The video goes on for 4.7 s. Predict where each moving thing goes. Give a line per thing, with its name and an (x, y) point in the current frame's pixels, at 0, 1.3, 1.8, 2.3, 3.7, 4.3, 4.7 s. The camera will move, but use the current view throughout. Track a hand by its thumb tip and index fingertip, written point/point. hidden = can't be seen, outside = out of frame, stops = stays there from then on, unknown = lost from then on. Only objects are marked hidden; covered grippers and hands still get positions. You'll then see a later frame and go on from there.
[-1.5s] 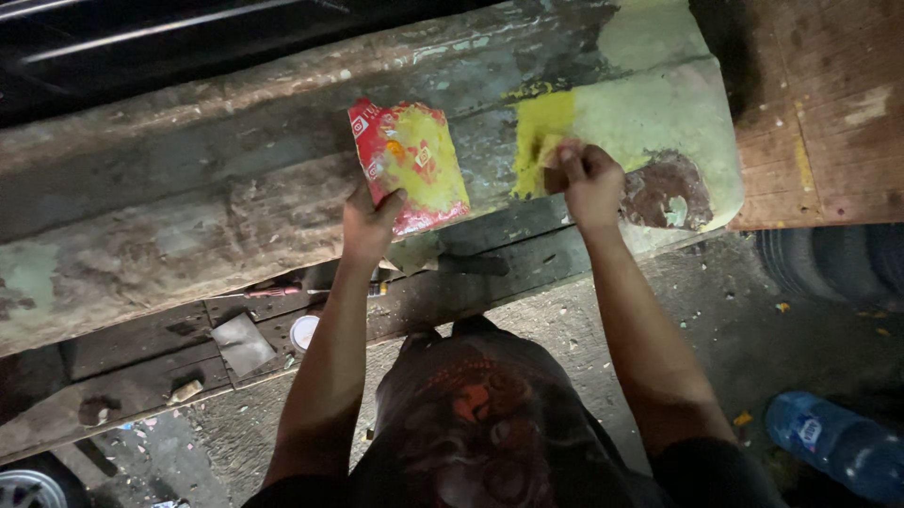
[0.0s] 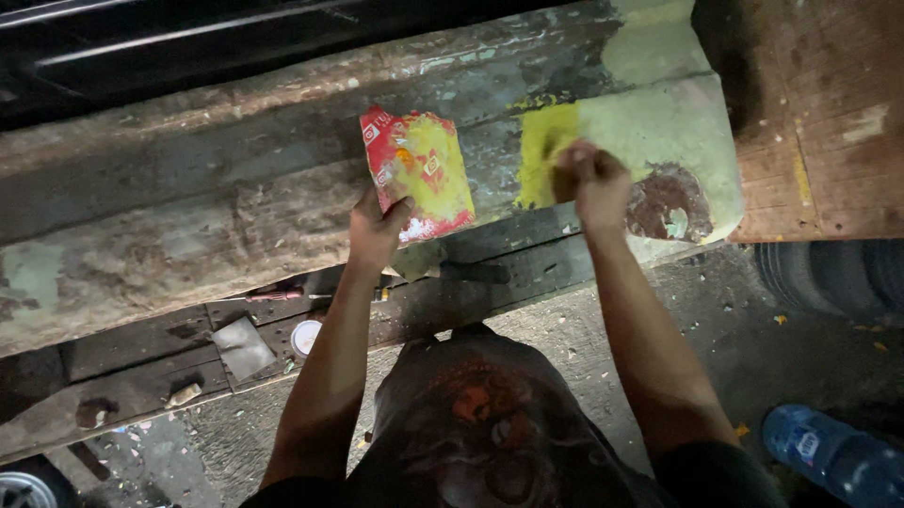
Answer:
red mixing board with yellow putty: (418, 174) (418, 173) (433, 181) (434, 181) (438, 185) (447, 192) (420, 221)
small pink putty spreader: (565, 154) (534, 208) (553, 215) (593, 166) (582, 183) (589, 188) (529, 217)
left hand: (407, 201)/(402, 190) (407, 203)/(403, 186) (417, 205)/(410, 182) (417, 207)/(406, 185) (421, 209)/(412, 187) (428, 212)/(415, 187) (407, 249)/(393, 224)
right hand: (571, 148)/(565, 149) (535, 213)/(523, 204) (555, 215)/(541, 205) (591, 166)/(582, 171) (585, 175)/(573, 184) (600, 191)/(588, 200) (537, 223)/(534, 213)

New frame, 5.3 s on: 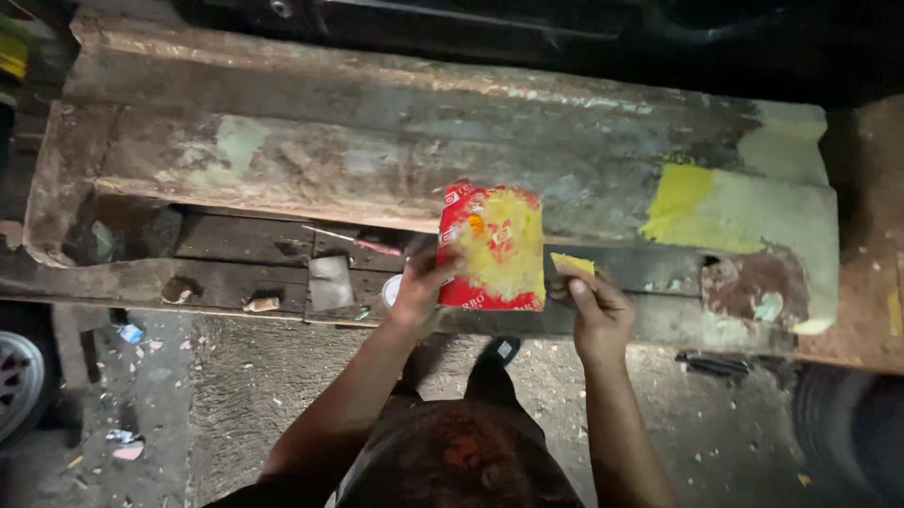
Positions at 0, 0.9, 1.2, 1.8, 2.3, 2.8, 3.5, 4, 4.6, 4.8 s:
red mixing board with yellow putty: (492, 248) (359, 320) (362, 322) (341, 295) (368, 305) (375, 320) (384, 301) (357, 282) (369, 318) (379, 312)
small pink putty spreader: (573, 268) (410, 344) (397, 357) (374, 375) (445, 350) (455, 349) (473, 339) (486, 332) (459, 328) (462, 332)
left hand: (458, 264)/(462, 252) (312, 339)/(326, 321) (311, 331)/(321, 321) (280, 316)/(309, 293) (312, 318)/(334, 292) (325, 331)/(342, 309) (329, 312)/(351, 291) (304, 299)/(318, 281) (314, 326)/(340, 307) (323, 321)/(344, 304)
right hand: (576, 281)/(569, 267) (430, 349)/(407, 331) (417, 354)/(396, 341) (403, 372)/(392, 367) (468, 357)/(447, 362) (458, 348)/(442, 352) (448, 363)/(432, 357) (496, 343)/(480, 345) (477, 322)/(468, 316) (474, 328)/(469, 322)

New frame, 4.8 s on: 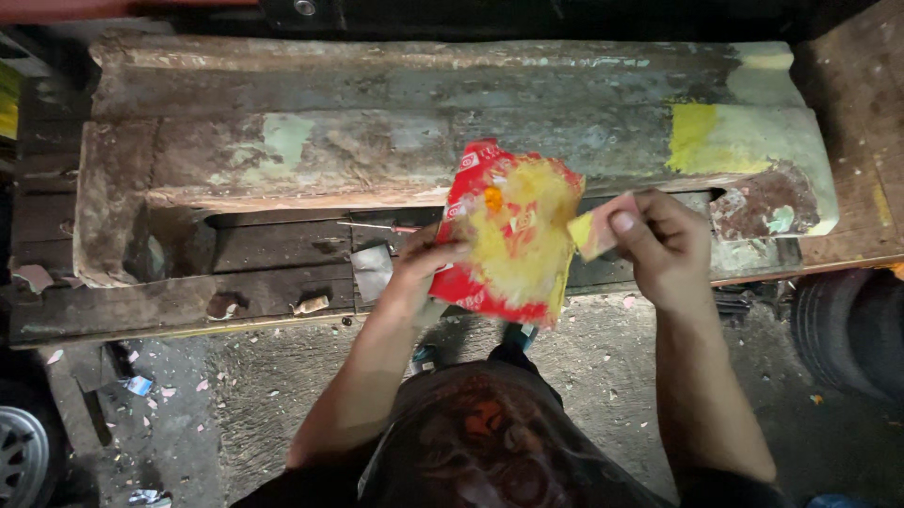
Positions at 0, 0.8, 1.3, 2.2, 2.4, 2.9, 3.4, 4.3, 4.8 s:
red mixing board with yellow putty: (507, 234) (508, 221) (502, 208) (617, 122) (610, 115) (606, 114) (611, 109) (615, 110) (619, 109)
small pink putty spreader: (602, 226) (581, 246) (582, 245) (742, 157) (729, 146) (721, 128) (718, 138) (716, 148) (728, 139)
left hand: (457, 252)/(469, 236) (465, 238)/(476, 221) (467, 227)/(472, 216) (606, 139)/(600, 131) (602, 132)/(595, 121) (597, 131)/(590, 119) (603, 124)/(598, 116) (610, 123)/(606, 113) (612, 123)/(608, 112)
right hand: (616, 217)/(606, 216) (587, 238)/(583, 235) (591, 233)/(585, 236) (750, 161)/(746, 162) (731, 150)/(730, 142) (717, 136)/(717, 132) (720, 139)/(717, 132) (709, 157)/(711, 137) (733, 128)/(727, 142)

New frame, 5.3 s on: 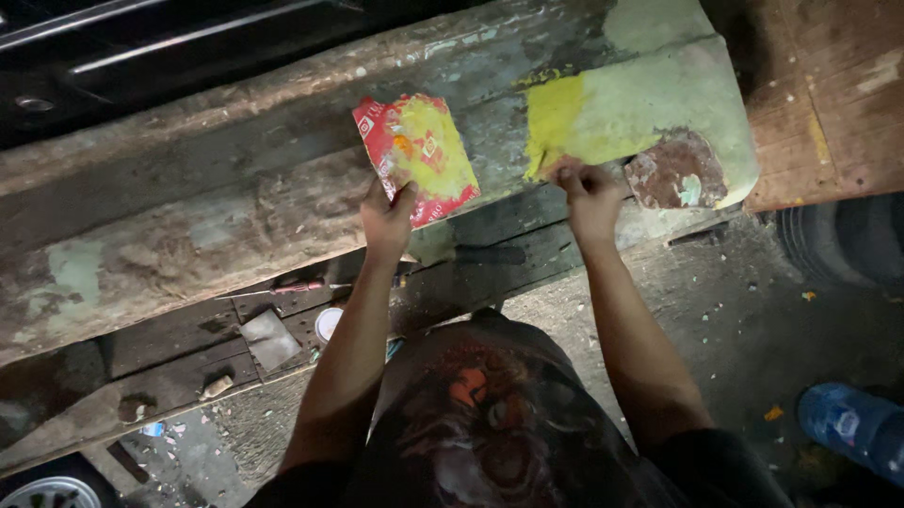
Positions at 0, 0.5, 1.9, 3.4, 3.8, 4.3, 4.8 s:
red mixing board with yellow putty: (417, 159) (419, 159) (426, 161) (430, 156) (430, 156) (437, 150) (462, 151)
small pink putty spreader: (561, 169) (579, 159) (547, 151) (540, 171) (541, 175) (530, 179) (559, 174)
left hand: (413, 179)/(405, 160) (415, 180)/(407, 165) (419, 182)/(413, 163) (421, 173)/(416, 156) (422, 171)/(416, 160) (429, 165)/(424, 150) (453, 167)/(446, 150)
right hand: (563, 159)/(562, 172) (584, 152)/(593, 176) (545, 146)/(541, 139) (538, 165)/(532, 178) (541, 172)/(536, 177) (529, 175)/(527, 192) (560, 168)/(553, 190)

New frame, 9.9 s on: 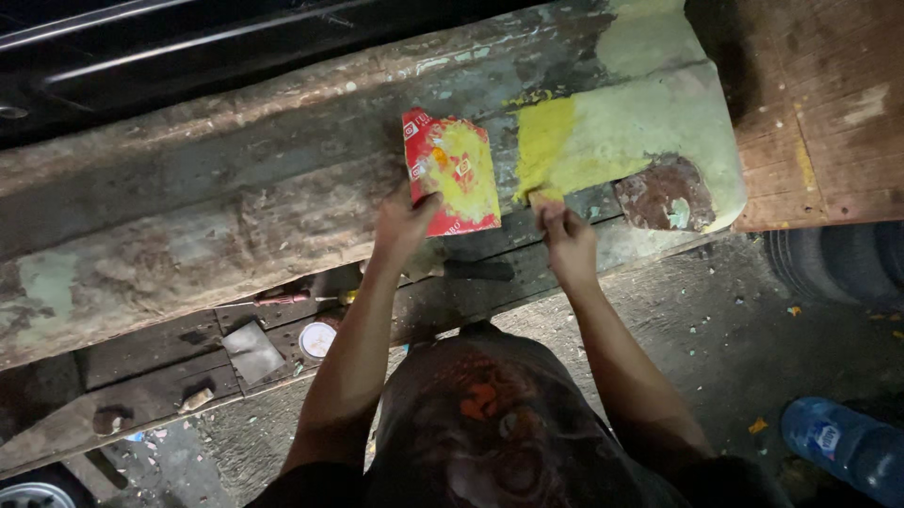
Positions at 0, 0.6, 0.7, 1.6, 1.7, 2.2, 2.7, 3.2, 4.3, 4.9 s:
small pink putty spreader: (545, 200) (550, 202) (547, 201) (551, 194) (552, 192) (544, 197) (556, 197) (545, 201) (566, 195) (563, 188)
right hand: (546, 201)/(538, 223) (549, 204)/(549, 215) (545, 198)/(546, 208) (552, 196)/(549, 202) (554, 192)/(548, 207) (543, 194)/(539, 209) (557, 188)/(552, 211) (542, 203)/(541, 222) (567, 187)/(560, 202) (565, 182)/(559, 197)

